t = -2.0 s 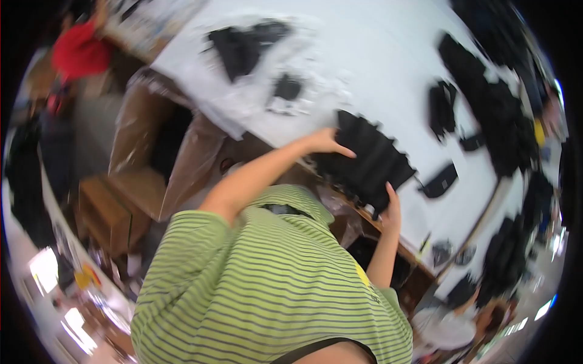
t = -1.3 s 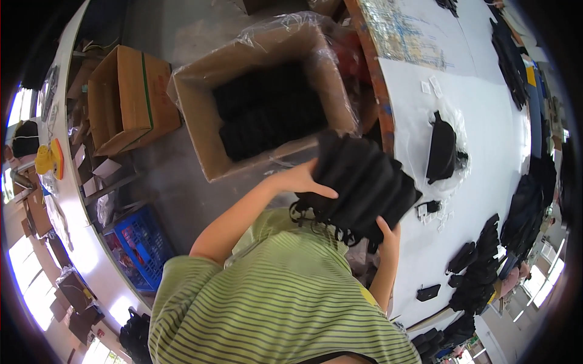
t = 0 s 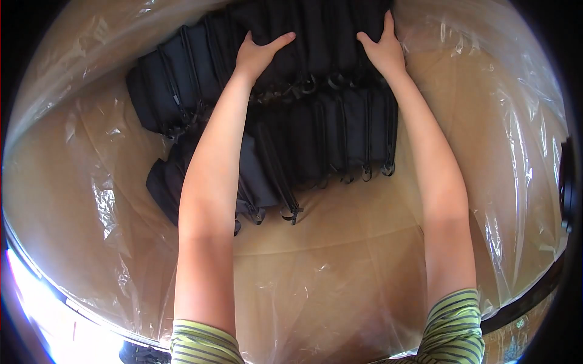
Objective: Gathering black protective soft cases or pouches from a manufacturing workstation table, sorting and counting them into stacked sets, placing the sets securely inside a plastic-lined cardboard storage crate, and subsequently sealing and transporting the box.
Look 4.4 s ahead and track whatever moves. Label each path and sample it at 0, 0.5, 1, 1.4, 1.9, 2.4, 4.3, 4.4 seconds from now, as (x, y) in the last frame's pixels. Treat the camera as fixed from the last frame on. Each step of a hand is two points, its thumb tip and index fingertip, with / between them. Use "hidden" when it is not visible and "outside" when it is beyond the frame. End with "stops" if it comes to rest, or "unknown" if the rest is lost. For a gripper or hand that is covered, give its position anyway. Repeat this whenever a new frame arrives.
stack of black pouches: (319, 41) (329, 52) (344, 40) (344, 40) (344, 40) hidden hidden hidden
left hand: (292, 39)/(246, 30) (322, 39)/(331, 10) (296, 36)/(290, 5) (245, 65)/(244, 35) outside unknown
right hand: (359, 31)/(386, 13) (345, 23)/outside (326, 27)/outside (340, 75)/(354, 36) outside outside (412, 360)/(418, 357) (413, 361)/(420, 356)

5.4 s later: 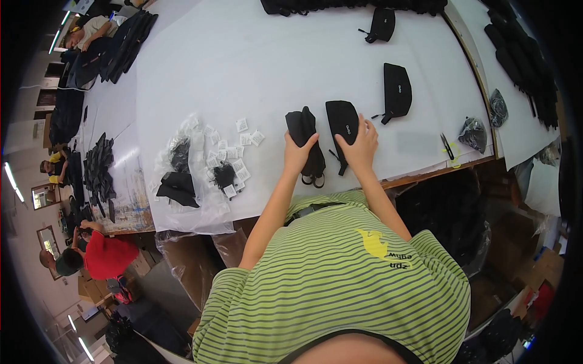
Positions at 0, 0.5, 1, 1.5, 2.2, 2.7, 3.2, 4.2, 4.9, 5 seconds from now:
row of black pouches: (305, 138) (309, 137) (311, 141) (314, 139) (296, 132) (294, 130) (299, 125) (291, 130) stops
black zip pouch: (343, 127) (329, 128) (334, 123) hidden hidden hidden hidden hidden hidden hidden
black zip pouch with white logo: (396, 90) (396, 90) (397, 88) (330, 134) (311, 128) (309, 124) hidden hidden hidden hidden
black zip pouch with white logo: (383, 24) (383, 24) (383, 24) (383, 24) (383, 24) (344, 72) (318, 117) stops
bunch of black pouches: hidden hidden hidden hidden outside outside outside outside (374, 69) (392, 85)
left hand: (317, 134)/(293, 127) (321, 137)/(294, 126) (323, 138)/(291, 126) (324, 140)/(280, 126) (307, 139)/(262, 125) (306, 134)/(261, 124) (316, 132)/(267, 115) outside/(286, 5) (364, 77)/(360, 73) (384, 94)/(379, 88)
right hand: (332, 142)/(352, 119) (323, 143)/(334, 128) (384, 107)/(400, 86) (336, 158)/(338, 136) (386, 51)/(398, 52) (347, 93)/(360, 76) (321, 143)/(329, 126) (309, 5)/outside (384, 98)/(401, 83) (403, 115)/(419, 100)

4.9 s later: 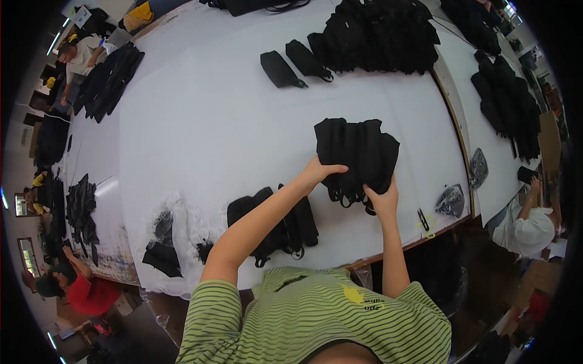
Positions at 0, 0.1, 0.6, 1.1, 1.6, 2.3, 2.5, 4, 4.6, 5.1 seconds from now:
row of black pouches: (271, 223) (271, 223) (271, 223) (267, 216) (272, 224) (260, 235) (259, 239) (264, 238) hidden hidden
black zip pouch with white logo: (302, 218) (302, 218) (302, 218) (292, 205) (293, 215) hidden hidden hidden hidden hidden
bunch of black pouches: (357, 157) (375, 179) (357, 239) stops
black zip pouch: hidden hidden hidden hidden hidden hidden hidden (331, 182) (323, 205) (325, 212)
left hand: (347, 169)/(342, 157) (365, 187)/(360, 174) (327, 236)/(328, 225) (260, 227)/(250, 220) (270, 232)/(254, 222) (276, 236)/(240, 218) (280, 234)/(241, 218) (286, 234)/(240, 219) unknown
right hand: (364, 187)/(383, 166) (382, 202)/(399, 182) (320, 214)/(324, 196) (290, 214)/(303, 192) (291, 220)/(305, 203) (281, 230)/(282, 225) (295, 226)/(293, 213) (310, 214)/(309, 195) (326, 214)/(327, 198) (333, 226)/(331, 213)

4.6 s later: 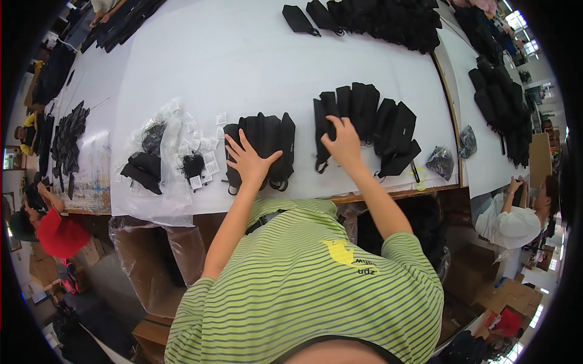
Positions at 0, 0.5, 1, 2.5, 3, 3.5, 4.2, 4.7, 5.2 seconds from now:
black zip pouch: (323, 127) (322, 141) (310, 144) hidden hidden hidden hidden hidden hidden
right hand: (325, 136)/(328, 120) (328, 155)/(328, 143) (316, 152)/(314, 132) (331, 154)/(345, 138) (318, 158)/(341, 138) (324, 150)/(338, 134) (313, 155)/(345, 135) (321, 154)/(342, 137) (325, 153)/(339, 140)

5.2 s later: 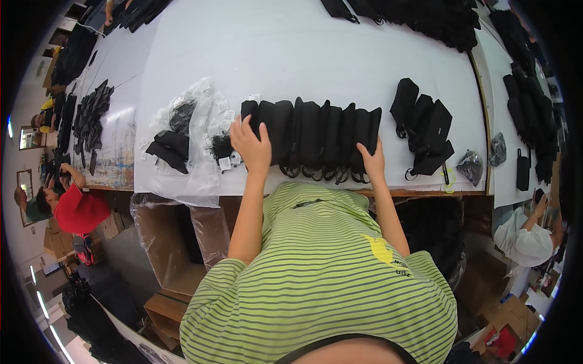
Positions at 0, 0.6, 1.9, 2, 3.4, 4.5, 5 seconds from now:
row of black pouches: (312, 136) (318, 137) (328, 139) (327, 139) (193, 220) (193, 220) (168, 240)
left hand: (268, 127)/(255, 117) (286, 136)/(274, 127) (309, 145)/(300, 135) (308, 145)/(300, 135) (209, 224)/(211, 223) (217, 220)/(208, 215) (215, 243)/(212, 241)
right hand: (359, 144)/(373, 131) (359, 143)/(375, 132) (359, 148)/(358, 144) (359, 148)/(359, 143) (197, 209)/(200, 193) (202, 208)/(196, 200) (203, 238)/(196, 239)

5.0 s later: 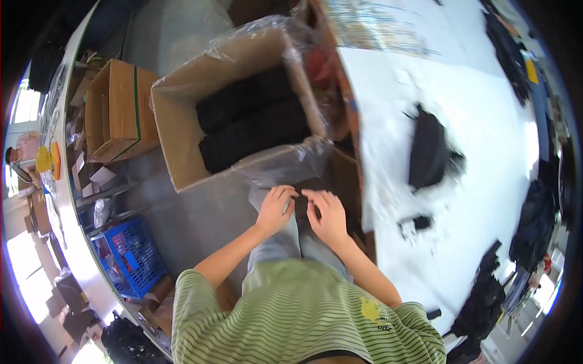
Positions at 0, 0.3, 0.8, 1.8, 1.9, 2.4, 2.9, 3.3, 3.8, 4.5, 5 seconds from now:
black zip pouch: hidden (431, 349) (424, 353) (441, 317) (438, 316) (435, 317) (436, 318) stops
black zip pouch: hidden hidden (422, 330) (419, 293) (413, 285) (417, 287) (418, 283) (418, 282) (421, 279) (426, 280) (425, 282)
pair of black pouches: hidden (423, 325) (423, 325) (423, 325) (423, 325) (423, 325) (418, 328) (420, 328) (424, 304) (427, 299) (426, 300)
left hand: (294, 201)/(296, 195) (361, 288)/(357, 281) (415, 303)/(415, 296) (414, 287)/(422, 273) (414, 289)/(417, 272) (415, 291)/(417, 276) (417, 292)/(418, 273) (417, 290)/(418, 272) (418, 288)/(426, 267) (418, 292)/(430, 291) (416, 290)/(433, 284)
right hand: (314, 204)/(309, 193) (403, 288)/(405, 283) (405, 334)/(410, 339) (417, 301)/(419, 293) (409, 291)/(412, 284) (409, 294)/(411, 284) (413, 315)/(423, 320) (411, 322)/(413, 323) (409, 306)/(416, 301) (419, 287)/(426, 289) (415, 290)/(427, 293)

